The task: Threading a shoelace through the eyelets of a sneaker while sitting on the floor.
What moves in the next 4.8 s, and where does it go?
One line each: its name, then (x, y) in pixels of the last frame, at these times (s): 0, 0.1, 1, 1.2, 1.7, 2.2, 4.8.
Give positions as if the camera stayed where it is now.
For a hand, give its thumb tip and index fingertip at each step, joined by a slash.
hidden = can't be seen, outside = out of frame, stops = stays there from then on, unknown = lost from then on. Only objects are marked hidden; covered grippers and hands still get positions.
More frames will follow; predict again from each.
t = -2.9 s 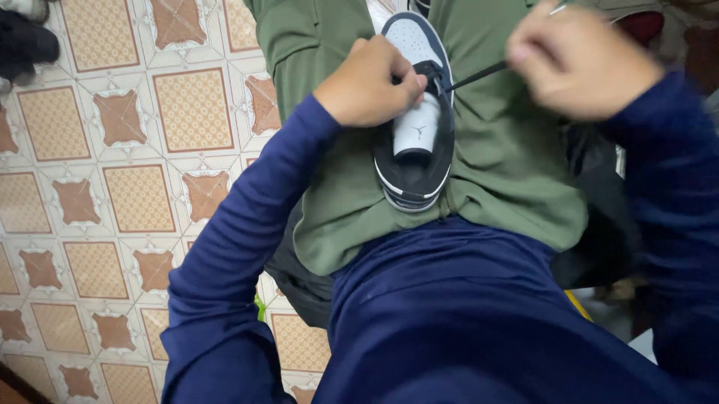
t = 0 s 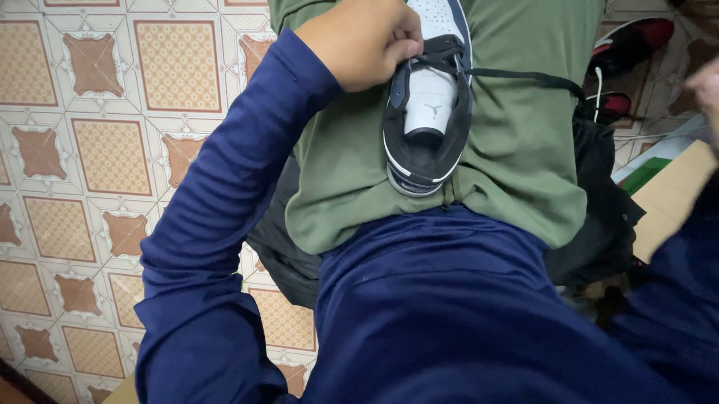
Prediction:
navy and white sneaker: (428, 90) (428, 89) (419, 83) (419, 82) (425, 83) (421, 88) (410, 67)
black shoelace: (447, 62) (446, 58) (437, 45) (430, 43) (438, 48) (448, 57) hidden
left hand: (408, 47)/(412, 43) (414, 49)/(409, 49) (413, 51)/(401, 51) (389, 39)/(384, 40) (402, 41)/(391, 47) (423, 53)/(408, 54) (409, 100)/(398, 63)

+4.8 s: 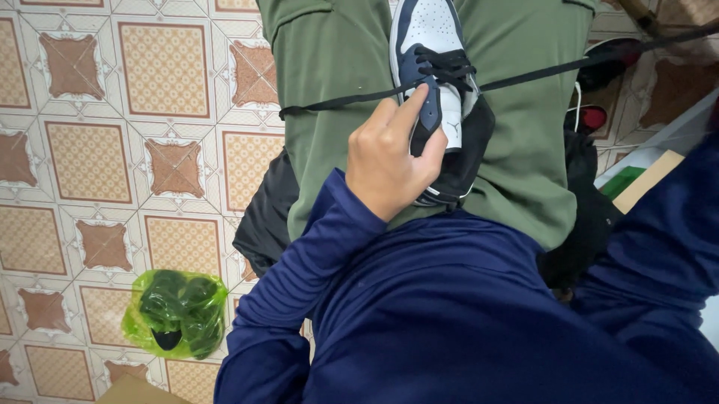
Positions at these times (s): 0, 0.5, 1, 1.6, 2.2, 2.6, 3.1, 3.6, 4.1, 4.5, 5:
navy and white sneaker: (438, 92) (439, 91) (431, 94) (425, 95) (423, 95) (429, 103) (430, 105) (432, 102) (433, 100) stops
black shoelace: hidden (444, 70) (429, 67) (421, 64) (417, 63) (409, 76) (408, 80) (407, 80) (407, 79) (409, 79) (419, 70)
left hand: (435, 124)/(426, 87) (425, 122)/(414, 89) (413, 122)/(409, 92) (416, 121)/(408, 87) (394, 89)/(398, 87) (366, 93)/(372, 84) (270, 89)/(275, 84) (188, 83)/(194, 91) (143, 101)/(151, 109) (109, 115)/(122, 119) (129, 140)/(131, 145)

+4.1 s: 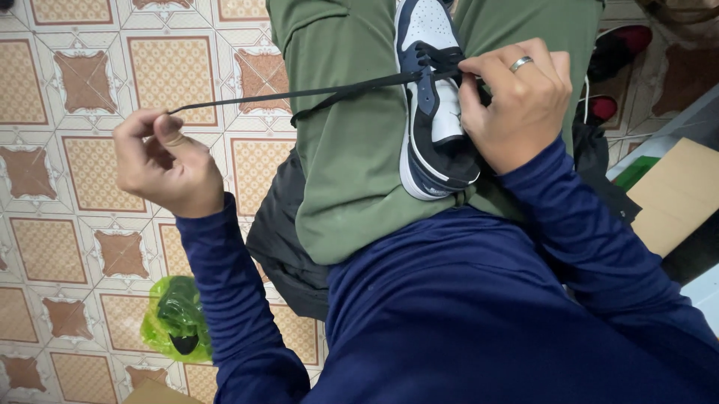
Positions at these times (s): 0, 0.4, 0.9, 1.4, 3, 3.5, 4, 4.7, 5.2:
navy and white sneaker: (435, 97) (438, 97) (439, 92) (443, 91) (450, 87) (450, 91) (453, 88) (450, 94) (458, 87)
black shoelace: (409, 76) (410, 77) (420, 67) (440, 61) hidden (482, 56) (467, 62) (471, 64) (474, 66)
left hand: (157, 105)/(164, 112) (125, 119)/(137, 122) (144, 144)/(146, 148) (401, 62)/(383, 63) unknown
right hand: (471, 74)/(467, 67) (469, 74)/(467, 68) (467, 90)/(482, 63) (486, 106)/(488, 83) (471, 121)/(483, 95) (480, 127)/(482, 95) (490, 129)/(488, 94) (481, 135)/(483, 87) (503, 93)/(498, 92)

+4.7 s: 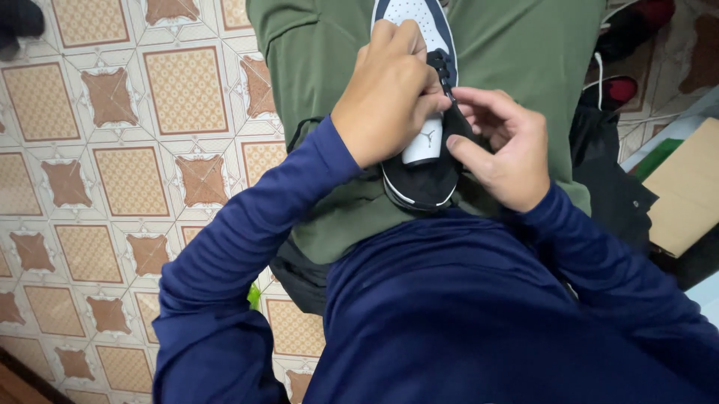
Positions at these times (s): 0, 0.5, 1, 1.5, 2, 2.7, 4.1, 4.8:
black shoelace: (440, 72) (443, 73) (439, 85) (426, 79) (422, 77) (429, 82) (440, 79) (433, 81)
left hand: (442, 102)/(435, 97) (441, 102)/(427, 103) (415, 81)/(405, 102) (373, 77)/(374, 99) (384, 64)/(405, 67) (404, 69)/(385, 87) (425, 94)/(414, 95) (414, 129)/(386, 112)
right hand: (455, 144)/(454, 94) (475, 99)/(470, 99) (573, 95)/(570, 91) (611, 76)/(609, 56) (479, 97)/(477, 94) (521, 95)/(526, 103) (511, 95)/(518, 105) (627, 98)/(620, 134)

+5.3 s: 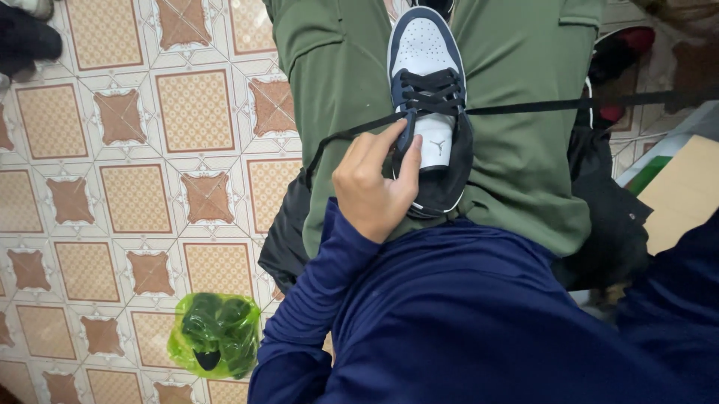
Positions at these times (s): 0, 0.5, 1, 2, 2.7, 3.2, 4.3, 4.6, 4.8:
black shoelace: (433, 96) (430, 90) (425, 88) (420, 85) (419, 86) (412, 86) (415, 100) stops
left hand: (418, 137)/(406, 122) (404, 138)/(398, 119) (397, 146)/(396, 125) (402, 149)/(398, 121) (404, 144)/(401, 119) (392, 125)/(393, 124) (248, 126)/(250, 126) (228, 132)/(231, 135) (227, 137)/(229, 139)

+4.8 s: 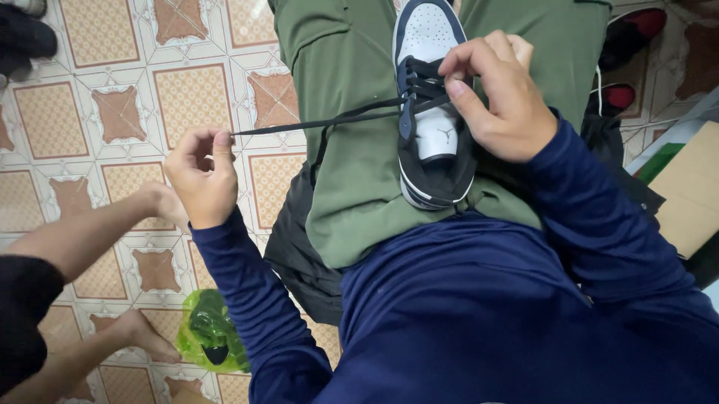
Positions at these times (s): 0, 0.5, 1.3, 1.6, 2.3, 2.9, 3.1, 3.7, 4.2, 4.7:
navy and white sneaker: (434, 105) (437, 106) (438, 109) (439, 107) (436, 115) (439, 111) (439, 110) (437, 112) (433, 114) (442, 119)
black shoelace: (416, 92) (423, 94) (435, 97) (446, 105) (490, 114) (460, 91) stops
left hand: (226, 135)/(228, 137) (238, 141)/(240, 138) (399, 115)/(396, 122) (338, 165)/(339, 196) (367, 240)/(370, 243) (458, 124)/(451, 123) stops
right hand: (457, 89)/(444, 74) (450, 132)/(474, 101) (466, 148)/(469, 124) (467, 149)/(469, 127) (470, 153)/(470, 133) (479, 144)/(479, 118) (482, 144)/(480, 119) (469, 146)/(474, 114) (472, 147)/(470, 113) (503, 120)/(498, 117)

